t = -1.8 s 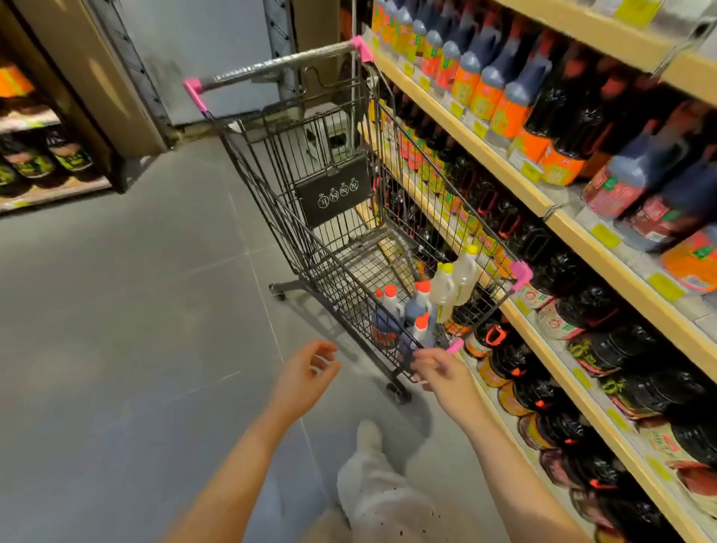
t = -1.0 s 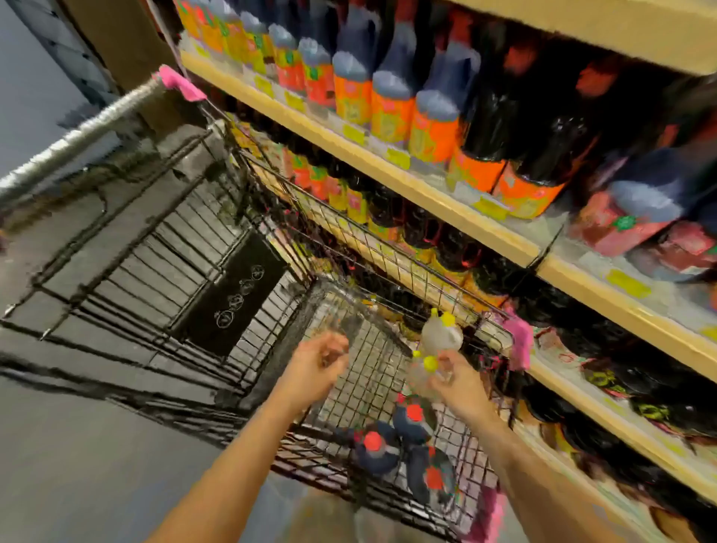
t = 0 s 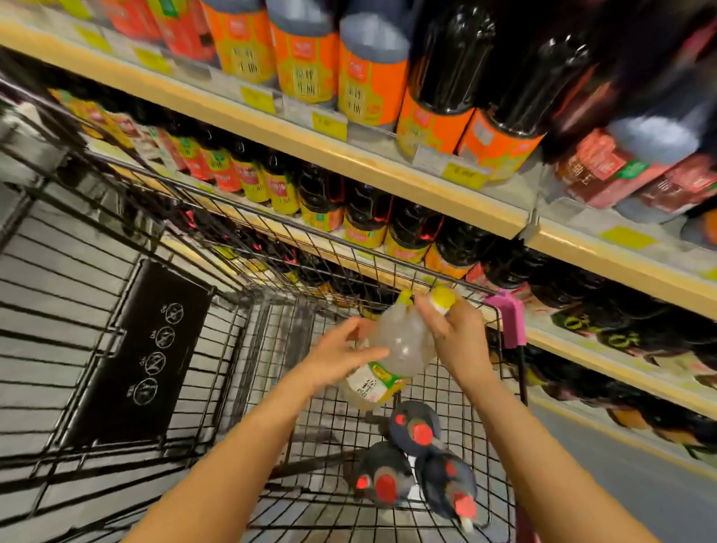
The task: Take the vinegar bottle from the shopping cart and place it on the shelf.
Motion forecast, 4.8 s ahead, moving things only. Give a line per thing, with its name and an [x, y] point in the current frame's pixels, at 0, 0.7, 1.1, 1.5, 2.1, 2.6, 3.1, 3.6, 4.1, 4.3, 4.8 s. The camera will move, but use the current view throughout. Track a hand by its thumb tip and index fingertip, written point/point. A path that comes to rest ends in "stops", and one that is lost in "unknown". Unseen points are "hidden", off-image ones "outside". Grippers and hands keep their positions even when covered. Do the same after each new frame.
clear vinegar jug with yellow cap: [394, 349] [339, 353] [346, 351] [361, 337] [611, 478] outside outside outside outside outside outside
clear vinegar jug with yellow cap: [420, 326] [420, 326] [415, 324] [474, 339] outside outside outside outside outside outside outside
left hand: [389, 354]/[379, 328] [357, 364]/[341, 336] [359, 361]/[349, 336] [384, 355]/[368, 322] outside/[665, 491] outside outside outside outside outside outside
right hand: [416, 297]/[430, 322] [407, 352]/[435, 321] [395, 339]/[423, 311] [436, 358]/[477, 321] outside outside outside outside outside outside outside

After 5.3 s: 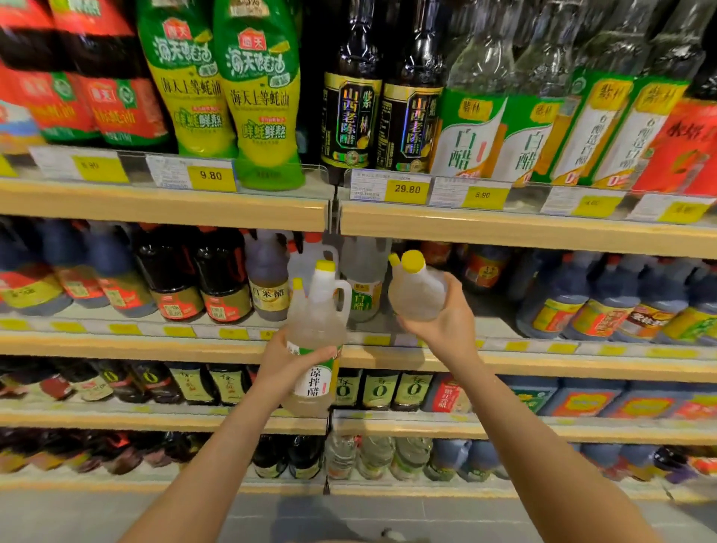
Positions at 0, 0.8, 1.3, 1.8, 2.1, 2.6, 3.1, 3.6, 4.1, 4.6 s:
clear vinegar jug with yellow cap: [315, 341] [339, 348] [332, 359] [351, 347] [387, 360] [410, 372] [438, 294] [422, 288] [423, 285] [413, 299]
clear vinegar jug with yellow cap: [417, 290] [423, 283] [420, 277] [425, 268] [425, 268] [425, 268] hidden hidden hidden hidden
left hand: [336, 350]/[311, 324] [357, 351]/[321, 327] [345, 358]/[315, 335] [360, 349]/[338, 329] [395, 371]/[374, 340] [423, 384]/[399, 348] [403, 358]/[365, 309] [393, 361]/[364, 323] [369, 342]/[357, 311] [135, 413]/[125, 413]
right hand: [393, 315]/[428, 275] [414, 303]/[436, 284] [403, 318]/[408, 294] [403, 309]/[405, 293] [383, 344]/[388, 317] [397, 340]/[409, 336] [409, 287]/[438, 291] [410, 278]/[425, 263] [412, 291]/[432, 278] [209, 369]/[204, 367]

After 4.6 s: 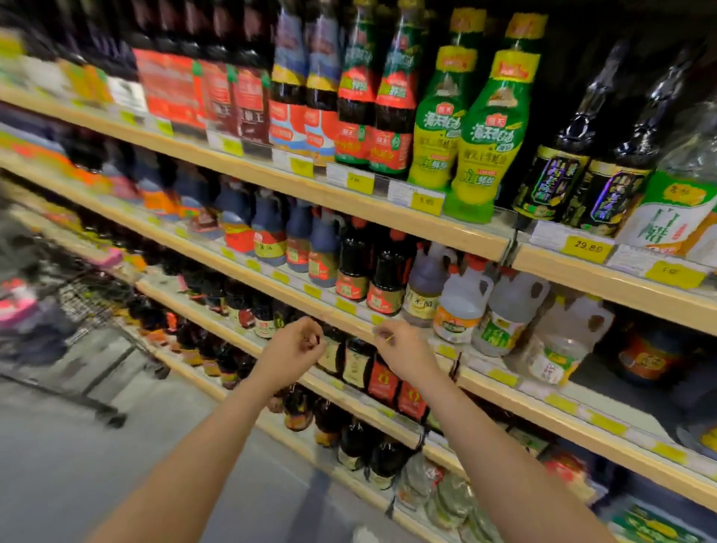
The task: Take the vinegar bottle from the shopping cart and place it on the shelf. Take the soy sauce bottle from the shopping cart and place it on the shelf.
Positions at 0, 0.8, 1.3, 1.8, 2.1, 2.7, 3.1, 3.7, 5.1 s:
dark soy sauce jug with red cap: hidden [32, 304] [32, 304] [32, 304] [32, 304] [32, 304] [32, 304] [32, 304] [1, 266]
left hand: [326, 342]/[322, 338] [2, 337]/outside outside outside outside outside outside outside outside/[1, 252]
right hand: [377, 333]/[371, 332] [83, 309]/[82, 314] outside outside outside outside outside outside outside

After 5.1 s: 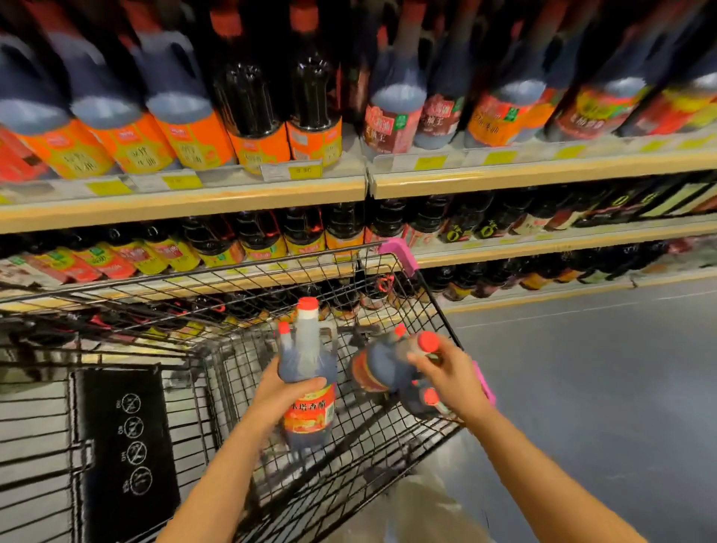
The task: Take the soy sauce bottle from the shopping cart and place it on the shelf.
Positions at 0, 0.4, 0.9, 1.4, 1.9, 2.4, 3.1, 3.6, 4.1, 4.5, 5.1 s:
dark soy sauce jug with red cap: [307, 383] [433, 322] [705, 329] outside outside outside outside outside outside outside outside
dark soy sauce jug with red cap: [388, 363] [529, 346] outside outside outside outside outside outside outside outside outside
left hand: [330, 385]/[311, 354] [457, 331]/[446, 296] outside/[706, 303] outside outside outside outside outside outside outside outside
right hand: [407, 352]/[407, 345] [602, 300]/[579, 313] outside outside outside outside outside outside outside outside outside

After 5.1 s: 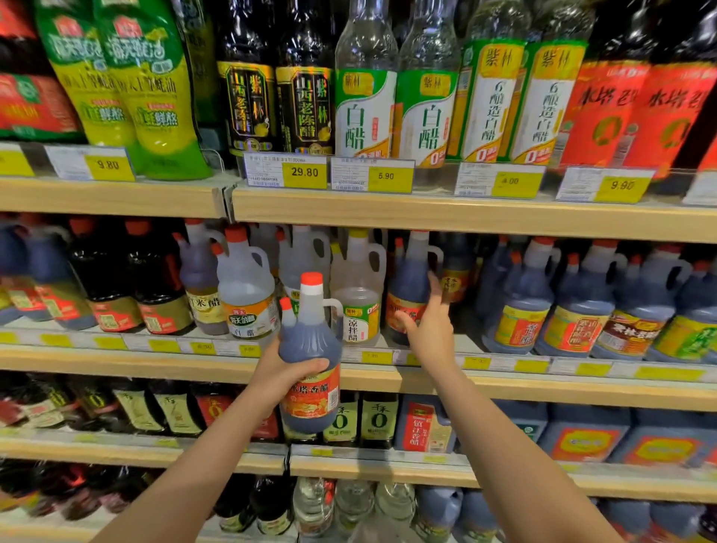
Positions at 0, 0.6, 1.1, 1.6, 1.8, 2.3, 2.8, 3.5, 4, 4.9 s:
dark soy sauce jug with red cap: [309, 360] [330, 361] [399, 357] [414, 300] [407, 300] [404, 299] [399, 296] stops
dark soy sauce jug with red cap: [410, 293] [403, 270] [403, 270] hidden hidden hidden hidden hidden hidden hidden
left hand: [330, 366]/[312, 334] [354, 367]/[334, 334] [413, 409]/[390, 324] [357, 415]/[330, 333] [359, 418]/[330, 334] [358, 409]/[330, 334] [59, 538]/[43, 515] outside outside outside
right hand: [399, 311]/[432, 273] [371, 338]/[372, 320] [387, 337]/[414, 329] [398, 293]/[418, 287] [397, 277]/[416, 273] [398, 293]/[423, 283] [174, 428]/[182, 405] outside outside outside

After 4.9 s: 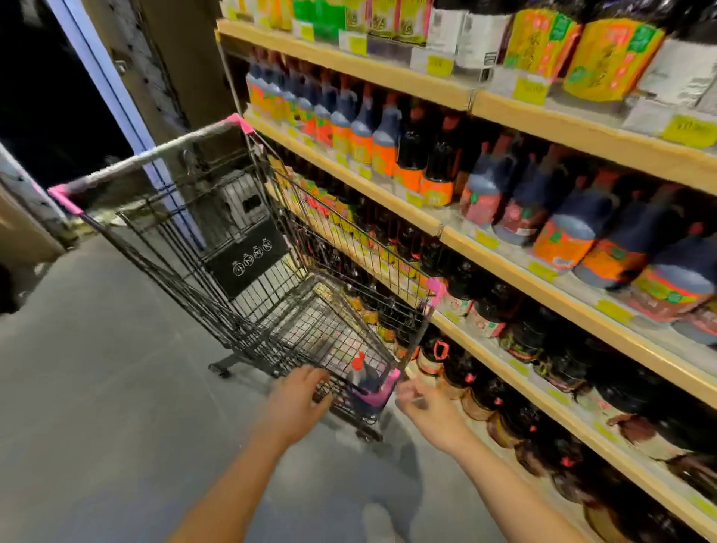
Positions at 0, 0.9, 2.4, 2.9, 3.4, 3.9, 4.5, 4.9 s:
dark soy sauce jug with red cap: [364, 385] [357, 380] outside outside outside hidden hidden hidden
left hand: [334, 389]/[328, 370] [310, 353]/[302, 356] outside outside outside unknown
right hand: [398, 399]/[396, 398] [359, 368]/[359, 347] outside outside unknown

